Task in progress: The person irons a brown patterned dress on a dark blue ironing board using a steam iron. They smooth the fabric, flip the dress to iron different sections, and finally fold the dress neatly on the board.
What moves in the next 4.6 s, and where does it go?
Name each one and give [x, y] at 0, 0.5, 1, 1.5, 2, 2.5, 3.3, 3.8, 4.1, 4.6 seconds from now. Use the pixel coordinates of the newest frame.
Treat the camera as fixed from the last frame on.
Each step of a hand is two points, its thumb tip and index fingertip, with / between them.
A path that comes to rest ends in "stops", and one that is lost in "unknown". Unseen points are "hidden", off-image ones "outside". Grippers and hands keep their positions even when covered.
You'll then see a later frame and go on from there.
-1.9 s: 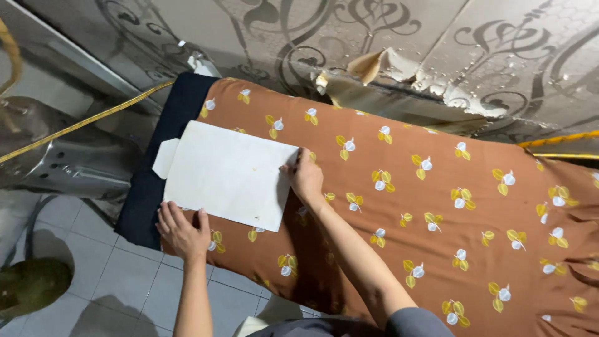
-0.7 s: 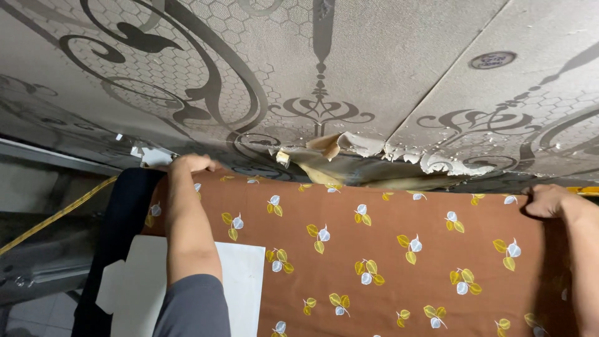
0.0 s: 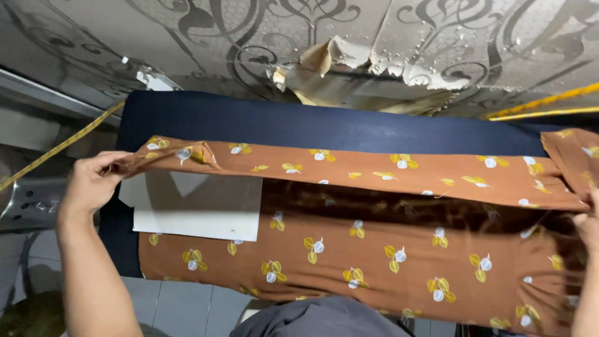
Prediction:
brown leaf-patterned dress: [370, 215] [372, 229] [378, 230] [351, 228] [357, 230] [392, 227] [422, 230] [437, 223] [472, 231] [458, 233]
left hand: [126, 173]/[134, 154] [137, 227]/[153, 209] [178, 236]/[180, 225] [178, 234]/[178, 224] [177, 191]/[171, 193] [266, 184]/[257, 173] outside outside outside outside
right hand: [562, 200]/[574, 200] [596, 241]/outside [327, 170]/[332, 158] [284, 176]/[284, 165] [250, 194]/[256, 180] [466, 218]/[463, 212] outside outside outside outside

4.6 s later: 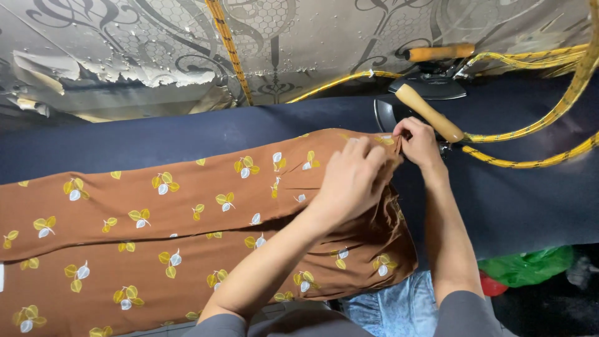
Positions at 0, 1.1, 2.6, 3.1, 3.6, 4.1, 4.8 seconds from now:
brown leaf-patterned dress: [178, 234] [173, 237] [157, 245] [154, 246] [179, 242] [162, 229] [208, 226]
left hand: [384, 172]/[381, 160] [259, 201]/[250, 184] [70, 186]/[63, 177] [227, 232]/[223, 217] [176, 245]/[169, 224] [122, 238]/[113, 226] outside
right hand: [392, 136]/[394, 132] [394, 158]/[406, 157] [341, 156]/[339, 143] [377, 133]/[377, 134] [271, 188]/[271, 168] [343, 255]/[359, 253] [360, 281]/[353, 265]

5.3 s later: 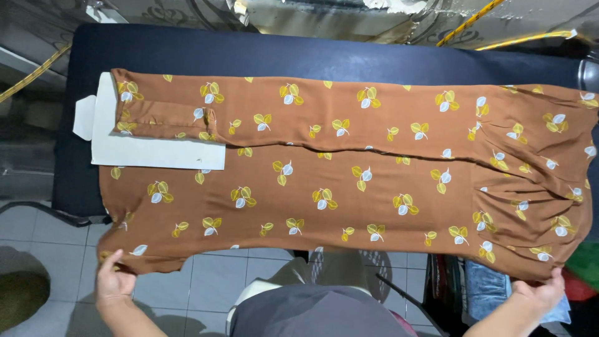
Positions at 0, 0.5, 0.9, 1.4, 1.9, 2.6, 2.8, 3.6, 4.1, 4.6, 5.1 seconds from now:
brown leaf-patterned dress: [337, 168] [355, 143] [344, 152] [333, 148] [322, 146] [344, 133] [357, 131] [387, 130] [395, 125] [369, 126] [357, 130]
left hand: [120, 249]/[119, 235] [82, 122]/[85, 121] [116, 104]/[116, 108] [142, 124]/[122, 122] [115, 137]/[117, 125] [162, 124]/[147, 109] [297, 134]/[288, 109] [364, 106]/[358, 99] [361, 107]/[356, 88] [428, 141]/[420, 106] [409, 174]/[416, 166]

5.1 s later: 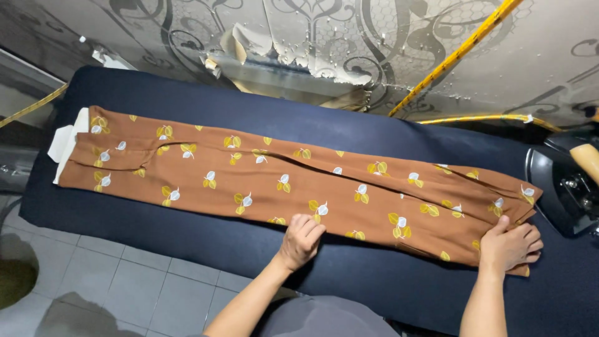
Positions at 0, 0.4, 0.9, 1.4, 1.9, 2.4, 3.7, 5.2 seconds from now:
brown leaf-patterned dress: [285, 183] [285, 183] [286, 183] [292, 179] [294, 176] [289, 177] [309, 178] [278, 183]
left hand: [317, 235]/[322, 228] [271, 222]/[275, 215] [284, 196]/[284, 196] [299, 137]/[297, 135] [357, 244]/[365, 222] [348, 238]/[352, 236] [381, 189]/[375, 155] [383, 205]/[375, 167]
right hand: [501, 217]/[519, 227] [502, 218]/[518, 228] [510, 216]/[529, 225] [518, 217]/[532, 226] [519, 213]/[538, 223] [401, 158]/[403, 154] outside unknown

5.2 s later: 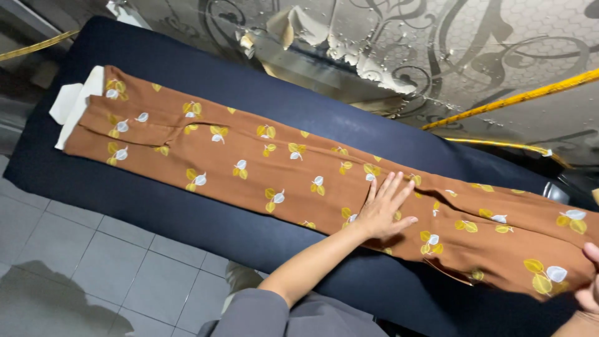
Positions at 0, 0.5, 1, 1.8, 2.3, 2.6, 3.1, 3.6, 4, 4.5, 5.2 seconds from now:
brown leaf-patterned dress: [309, 183] [218, 145] [217, 150] [221, 156] [216, 153] [216, 158] [218, 150] [218, 154] [220, 153] [218, 152] [212, 152]
left hand: [413, 220]/[410, 181] [156, 110]/[199, 109] [187, 142]/[191, 140] [152, 132]/[157, 123] [156, 116]/[163, 113] [155, 117]/[165, 114] [158, 136]/[156, 119] [167, 105]/[167, 113] [158, 96]/[162, 108] [166, 102]/[166, 97] [198, 134]/[183, 109]

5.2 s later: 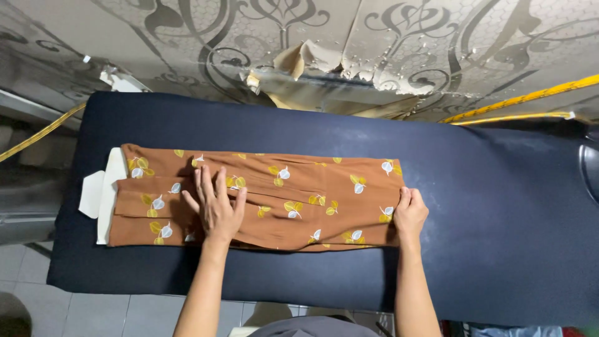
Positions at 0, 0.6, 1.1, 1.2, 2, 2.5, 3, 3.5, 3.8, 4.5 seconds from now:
brown leaf-patterned dress: [260, 199] [268, 195] [381, 222] [370, 217] [300, 206] [434, 220] [463, 195] [416, 185] [408, 181] outside
white folding board: [101, 195] [101, 195] [218, 199] [221, 200] [221, 182] [254, 184] [249, 179] stops
left hand: [247, 187]/[224, 166] [302, 182]/[284, 154] [406, 242]/[395, 206] [380, 230]/[377, 201] [230, 193]/[224, 184] [248, 181]/[218, 164] [418, 157]/[437, 150] [369, 198]/[353, 187] [382, 197]/[370, 185] outside
right hand: [404, 185]/[403, 194] [400, 190]/[398, 192] [527, 214]/[513, 193] [485, 209]/[477, 187] [362, 207]/[362, 207] [503, 230]/[491, 227] [499, 262]/[504, 248] [446, 250]/[447, 246] [424, 219]/[438, 221] outside

